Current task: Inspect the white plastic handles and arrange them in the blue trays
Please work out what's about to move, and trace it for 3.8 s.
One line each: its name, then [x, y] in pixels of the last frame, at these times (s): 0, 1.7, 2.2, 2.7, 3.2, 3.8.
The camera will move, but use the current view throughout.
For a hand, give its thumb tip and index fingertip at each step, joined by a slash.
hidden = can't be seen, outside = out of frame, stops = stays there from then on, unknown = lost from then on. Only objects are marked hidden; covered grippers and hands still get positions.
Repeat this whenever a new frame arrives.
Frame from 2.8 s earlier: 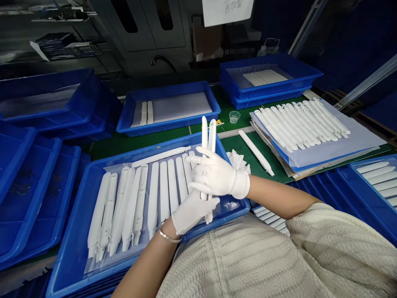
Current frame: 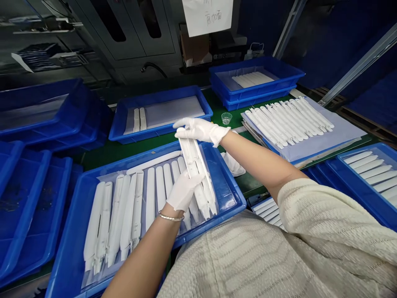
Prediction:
first pair of white plastic handles: [197, 174] [209, 183] stops
second pair of white plastic handles: [185, 178] [185, 178] [186, 186] [186, 173] [187, 168] [180, 175]
left hand: [207, 173]/[204, 168] [203, 215]/[208, 212] [196, 204]/[200, 203] [211, 207]/[216, 199] [208, 212]/[213, 205] [201, 219]/[206, 212]
right hand: [177, 135]/[174, 129] [177, 165]/[182, 158] [170, 155]/[178, 154] [167, 127]/[176, 132] unknown

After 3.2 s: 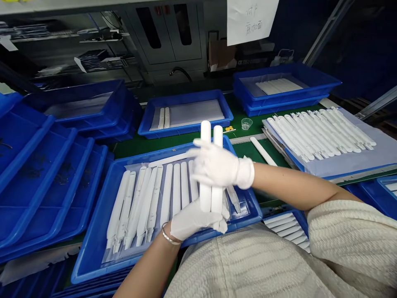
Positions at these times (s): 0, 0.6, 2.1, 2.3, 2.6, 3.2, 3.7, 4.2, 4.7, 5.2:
second pair of white plastic handles: [212, 170] [202, 175] [197, 173] [199, 171] [202, 173] [205, 179] [201, 175] [204, 177] [205, 174] [209, 168]
left hand: [227, 217]/[229, 211] [217, 223]/[221, 216] [217, 213]/[218, 212] [219, 217]/[219, 213] [220, 222]/[219, 213] [220, 234]/[222, 225] [217, 223]/[224, 213] [223, 218]/[228, 211] [225, 224]/[230, 208] [224, 201]/[218, 194]

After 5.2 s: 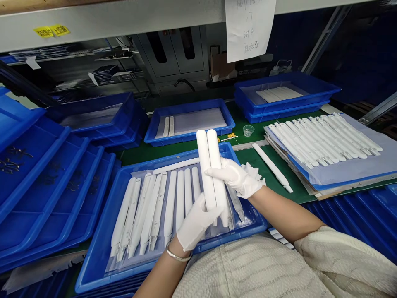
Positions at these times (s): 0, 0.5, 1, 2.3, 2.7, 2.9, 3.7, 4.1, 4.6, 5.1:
second pair of white plastic handles: [212, 175] [206, 179] [210, 183] [221, 189] [219, 187] [217, 193] [211, 181] [212, 182] [216, 179] [207, 172]
left hand: [227, 207]/[221, 200] [212, 191]/[207, 192] [218, 196]/[218, 186] [233, 217]/[228, 207] [220, 198]/[229, 196] [205, 197]/[233, 196] [223, 190]/[216, 190] [220, 187]/[213, 191] [233, 205]/[222, 194] unknown
right hand: [205, 171]/[206, 169] [209, 163]/[207, 166] [202, 171]/[208, 175] [222, 132]/[216, 146] [214, 147]/[211, 155] [212, 144]/[206, 153] [204, 167]/[207, 167] [204, 163]/[208, 166] [204, 161]/[214, 166] [195, 201]/[205, 197]

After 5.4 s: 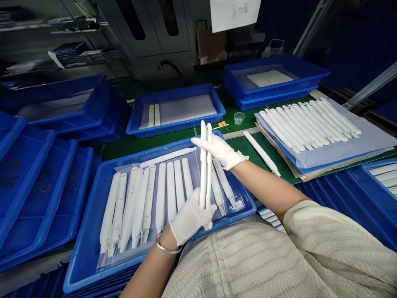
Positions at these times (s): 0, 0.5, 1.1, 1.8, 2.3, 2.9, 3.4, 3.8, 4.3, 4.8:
second pair of white plastic handles: [205, 171] [201, 171] [198, 168] [198, 167] [200, 176] [200, 184] [200, 187] stops
third pair of white plastic handles: [184, 182] [184, 182] [184, 182] [184, 182] [184, 182] [184, 182] [184, 182] [184, 182] [172, 191] [175, 182]
left hand: [220, 205]/[208, 196] [211, 205]/[203, 200] [208, 191]/[204, 184] [202, 189]/[201, 186] [207, 184]/[207, 183] [206, 184]/[196, 177] [202, 194]/[200, 189] [197, 223]/[197, 225] [195, 221]/[198, 224] [183, 202]/[182, 182]
right hand: [191, 140]/[204, 147] [197, 131]/[201, 144] [192, 151]/[191, 153] [193, 148]/[191, 149] [190, 152]/[194, 155] [195, 167]/[200, 158] [196, 153]/[197, 151] [174, 170]/[178, 164] [170, 159]/[174, 158] [161, 133]/[170, 141]

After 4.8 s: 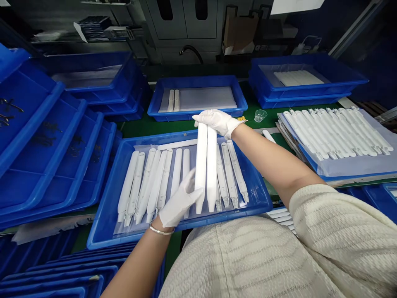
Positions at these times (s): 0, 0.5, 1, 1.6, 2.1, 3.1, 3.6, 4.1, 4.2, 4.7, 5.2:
third pair of white plastic handles: [206, 166] [212, 153] [228, 166] [212, 154] [212, 153] [219, 154] [226, 156] [251, 143] [263, 140] [234, 158] [225, 161]
left hand: [205, 187]/[201, 169] [226, 191]/[229, 187] [233, 217]/[236, 213] [225, 193]/[230, 191] [228, 191]/[230, 189] [223, 177]/[216, 178] [224, 177]/[216, 178] [250, 186]/[247, 180] [243, 188]/[237, 186] [231, 175]/[225, 175] [229, 172]/[229, 168]
right hand: [191, 118]/[196, 127] [208, 122]/[203, 120] [222, 106]/[222, 114] [230, 120]/[221, 124] [209, 156]/[215, 126] [214, 146]/[212, 151] [225, 140]/[221, 152] [239, 93]/[230, 112] [270, 80]/[267, 100] [241, 125]/[229, 131] [221, 140]/[221, 148]

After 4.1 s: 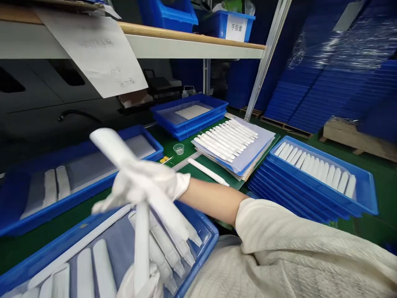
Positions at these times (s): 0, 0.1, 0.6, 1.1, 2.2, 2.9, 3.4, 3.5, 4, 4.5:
third pair of white plastic handles: [146, 207] [159, 195] [149, 224] [141, 234] [146, 244] [147, 248] [146, 245] [141, 244] [127, 240] [129, 241]
left hand: [174, 247]/[182, 230] [171, 253]/[175, 246] [153, 247]/[154, 246] [151, 243]/[162, 229] [164, 255]/[163, 251] [169, 264]/[167, 259] [169, 253]/[164, 252] [167, 250]/[159, 251] [160, 242]/[153, 245] [160, 244]/[155, 247]
right hand: [118, 161]/[114, 184] [146, 139]/[152, 154] [142, 185]/[137, 194] [121, 216]/[135, 219] unknown

